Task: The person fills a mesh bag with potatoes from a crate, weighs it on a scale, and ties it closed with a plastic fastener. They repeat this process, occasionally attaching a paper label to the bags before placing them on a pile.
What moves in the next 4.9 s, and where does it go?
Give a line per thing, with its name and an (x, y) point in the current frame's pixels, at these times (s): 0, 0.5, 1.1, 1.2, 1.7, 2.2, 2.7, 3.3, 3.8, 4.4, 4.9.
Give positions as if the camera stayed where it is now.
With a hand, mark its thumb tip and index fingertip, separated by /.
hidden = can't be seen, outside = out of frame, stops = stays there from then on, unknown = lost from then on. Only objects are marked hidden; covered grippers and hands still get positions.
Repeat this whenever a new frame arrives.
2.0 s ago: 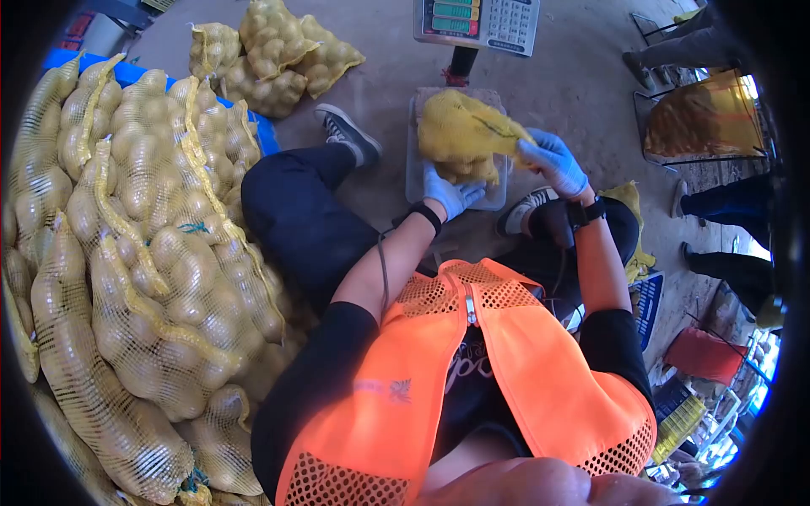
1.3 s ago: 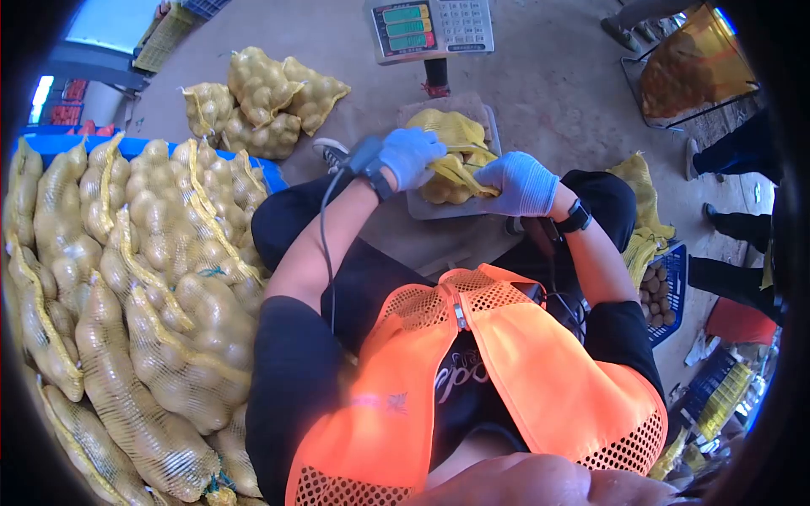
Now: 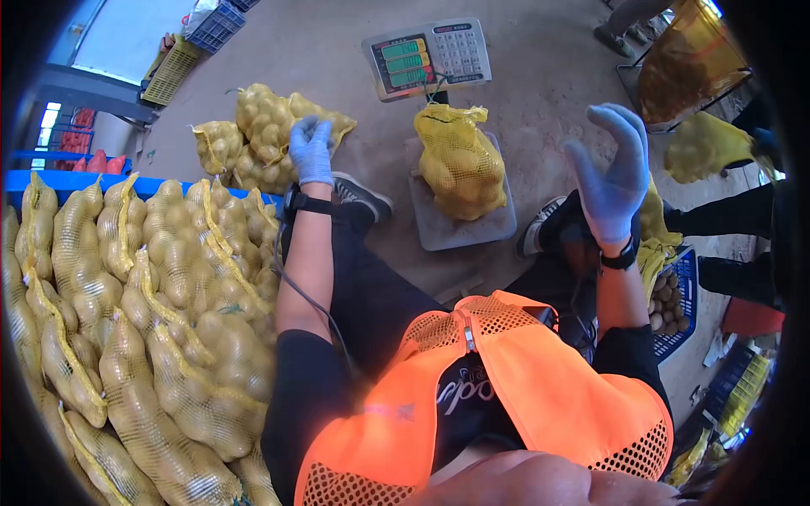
yellow mesh bag of potatoes: (461, 164) (461, 164) (457, 177) (461, 155) (474, 156) (480, 169) (451, 163) (476, 168) (441, 148) (465, 165) (466, 166)
large potato: hidden hidden hidden hidden (458, 127) hidden hidden (460, 119) (676, 225) hidden hidden
left hand: (330, 123)/(320, 116) (389, 114)/(389, 109) (464, 137)/(464, 122) (489, 174)/(488, 162) (428, 137)/(411, 135) (466, 137)/(459, 125) (435, 128)/(428, 122) (466, 130)/(458, 113) (645, 204)/(638, 153) (399, 113)/(397, 103) (414, 122)/(411, 113)
right hand: (567, 150)/(586, 119) (591, 408)/(445, 465) (507, 102)/(507, 106) (497, 116)/(503, 121) (499, 114)/(494, 121) (503, 116)/(495, 123) (512, 112)/(502, 117) (499, 120)/(495, 130) (481, 119)/(480, 131) (539, 114)/(523, 124) (524, 117)/(519, 134)

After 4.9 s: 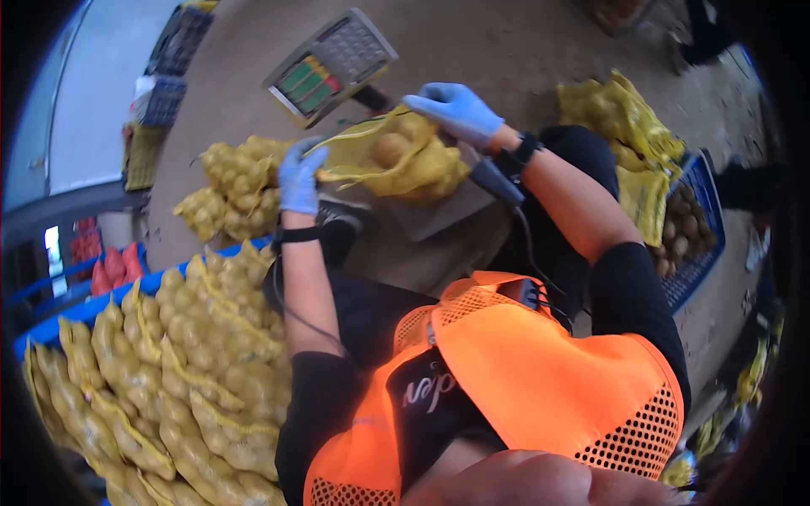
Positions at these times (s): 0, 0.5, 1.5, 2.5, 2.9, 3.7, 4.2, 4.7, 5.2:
white paper label: hidden hidden (621, 247) (287, 138) (406, 164) hidden hidden hidden hidden
left hand: (322, 149)/(318, 139) (267, 179)/(273, 179) (315, 206)/(301, 201) (288, 166)/(284, 158) (398, 173)/(396, 169) (283, 100)/(294, 122) (280, 57)/(266, 55) (460, 151)/(450, 141) (394, 192)/(405, 185)
right hand: (409, 102)/(419, 118) (470, 40)/(484, 28) (629, 254)/(645, 241) (419, 110)/(449, 66) (416, 120)/(409, 123) (413, 122)/(415, 114) (392, 151)/(388, 151) (364, 143)/(369, 142) (380, 160)/(379, 148)

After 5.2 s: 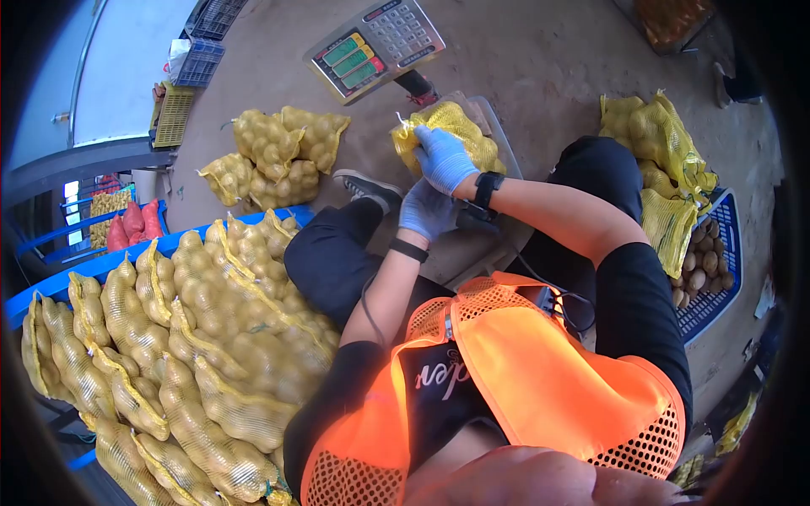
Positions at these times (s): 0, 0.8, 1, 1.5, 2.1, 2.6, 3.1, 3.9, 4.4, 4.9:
yellow mesh bag of potatoes: (451, 139) (468, 142) (436, 151) (442, 155) (442, 153) (445, 163) (438, 154) (447, 147) (450, 158) (426, 139)
left hand: (428, 180)/(439, 175) (448, 86)/(453, 96) (381, 103)/(389, 122) (418, 94)/(417, 97) (385, 131)/(389, 140) (425, 110)/(420, 104) (406, 134)/(406, 127) (426, 124)/(435, 119) (425, 129)/(425, 124) (445, 155)/(450, 160)
right hand: (418, 148)/(418, 135) (422, 156)/(420, 143) (428, 118)/(423, 124) (423, 127)/(429, 122) (425, 115)/(430, 113) (427, 121)/(422, 123) (424, 127)/(422, 114) (429, 118)/(428, 112) (424, 118)/(422, 118) (431, 117)/(430, 112)

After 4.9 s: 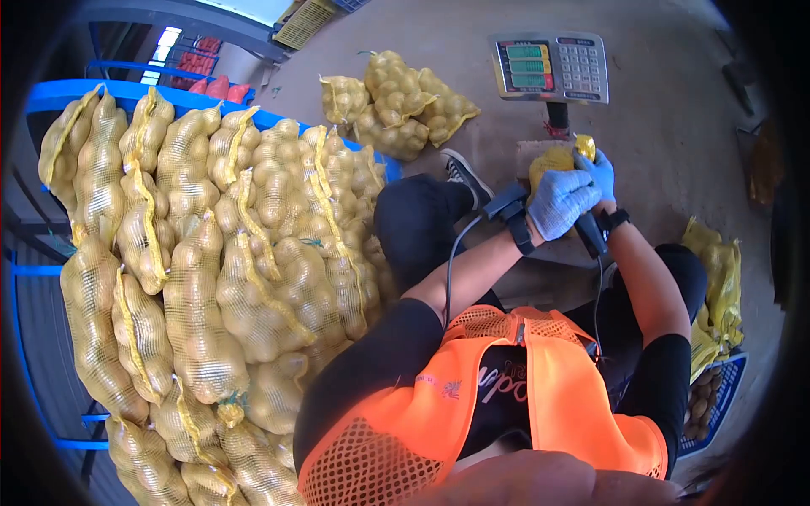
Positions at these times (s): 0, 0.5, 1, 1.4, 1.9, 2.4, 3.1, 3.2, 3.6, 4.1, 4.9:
yellow mesh bag of potatoes: (557, 167) (527, 203) (345, 109) (402, 132) stops
yellow mesh bag of potatoes: (715, 272) (715, 272) (715, 272) (716, 271) (719, 279) (708, 265) (638, 196) (606, 196) (544, 196) (562, 197) (567, 188)
left hand: (591, 188)/(590, 195) (507, 221)/(541, 216) (317, 133)/(339, 115) (410, 120)/(430, 122) (458, 106)/(471, 114) (489, 105)/(496, 114) (565, 177)/(581, 198) (551, 191)/(579, 211) (507, 209)/(537, 207) (563, 162)/(564, 130) (516, 131)/(519, 123)
right hand: (575, 152)/(574, 147) (488, 202)/(494, 183) (419, 175)/(418, 138) (730, 280)/(733, 285) (725, 288)/(737, 319) (735, 271)/(733, 272) (689, 188)/(689, 182) (625, 200)/(630, 202) (565, 233)/(577, 227) (569, 234)/(575, 232) (593, 200)/(609, 198)

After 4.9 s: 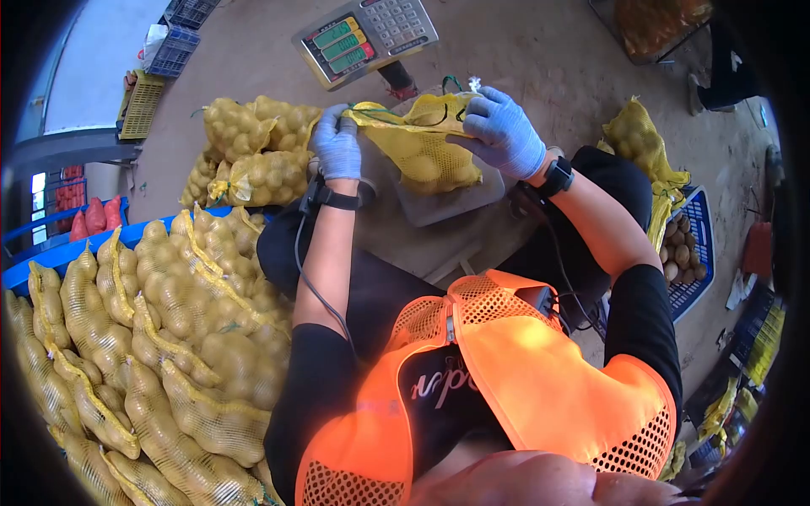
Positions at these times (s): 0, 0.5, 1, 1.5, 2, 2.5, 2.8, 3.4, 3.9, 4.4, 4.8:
yellow mesh bag of potatoes: (428, 145) (411, 144) (411, 144) (432, 135) (447, 147) (447, 145) (447, 145) (447, 145) (431, 152) (424, 151) (427, 138)
handful of potatoes: hidden hidden hidden hidden hidden hidden (669, 265) (674, 258) (477, 61) hidden hidden
left hand: (351, 118)/(350, 109) (339, 143)/(314, 116) (330, 118)/(298, 119) (372, 146)/(377, 131) (386, 157)/(392, 113) (277, 168)/(269, 164) (277, 181)/(268, 183) (303, 159)/(291, 167) (377, 112)/(371, 112) (347, 128)/(345, 129) (298, 133)/(303, 125)
right hand: (458, 144)/(474, 133) (441, 159)/(438, 128) (458, 64)/(487, 37) (469, 72)/(463, 68) (459, 84)/(462, 81) (694, 244)/(698, 249) (664, 254)/(675, 262) (677, 260)/(675, 251) (509, 40)/(465, 62) (439, 124)/(433, 112) (710, 217)/(705, 211)

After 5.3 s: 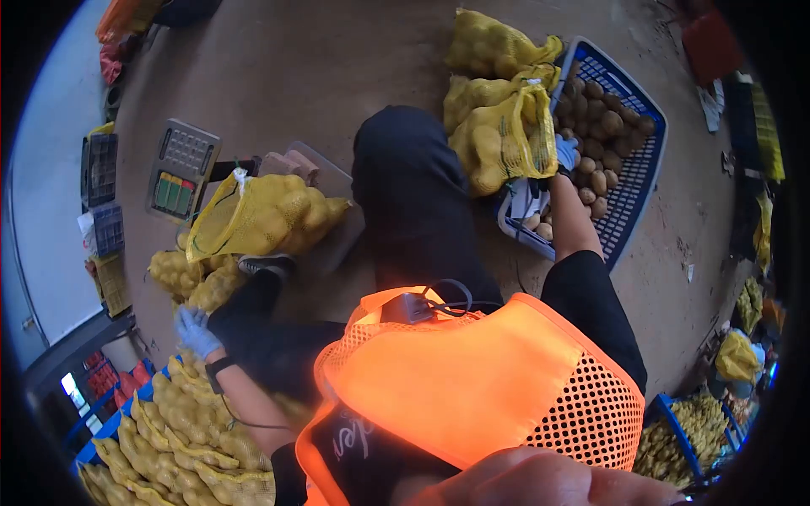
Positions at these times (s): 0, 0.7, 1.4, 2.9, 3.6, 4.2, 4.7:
yellow mesh bag of potatoes: (266, 215) (266, 215) (266, 215) (249, 238) (236, 231) (233, 235) (243, 222)
left hand: (183, 308)/(183, 303) (207, 284)/(204, 284) (185, 257)/(186, 257) (191, 253)/(194, 249) (169, 232)/(177, 231) (187, 249)/(190, 257) (177, 242)/(195, 236)
right hand: (549, 139)/(556, 139) (541, 111)/(540, 110) (603, 122)/(578, 99) (208, 212)/(190, 188) (238, 142)/(268, 133) (227, 193)/(226, 191) (211, 191)/(227, 167)

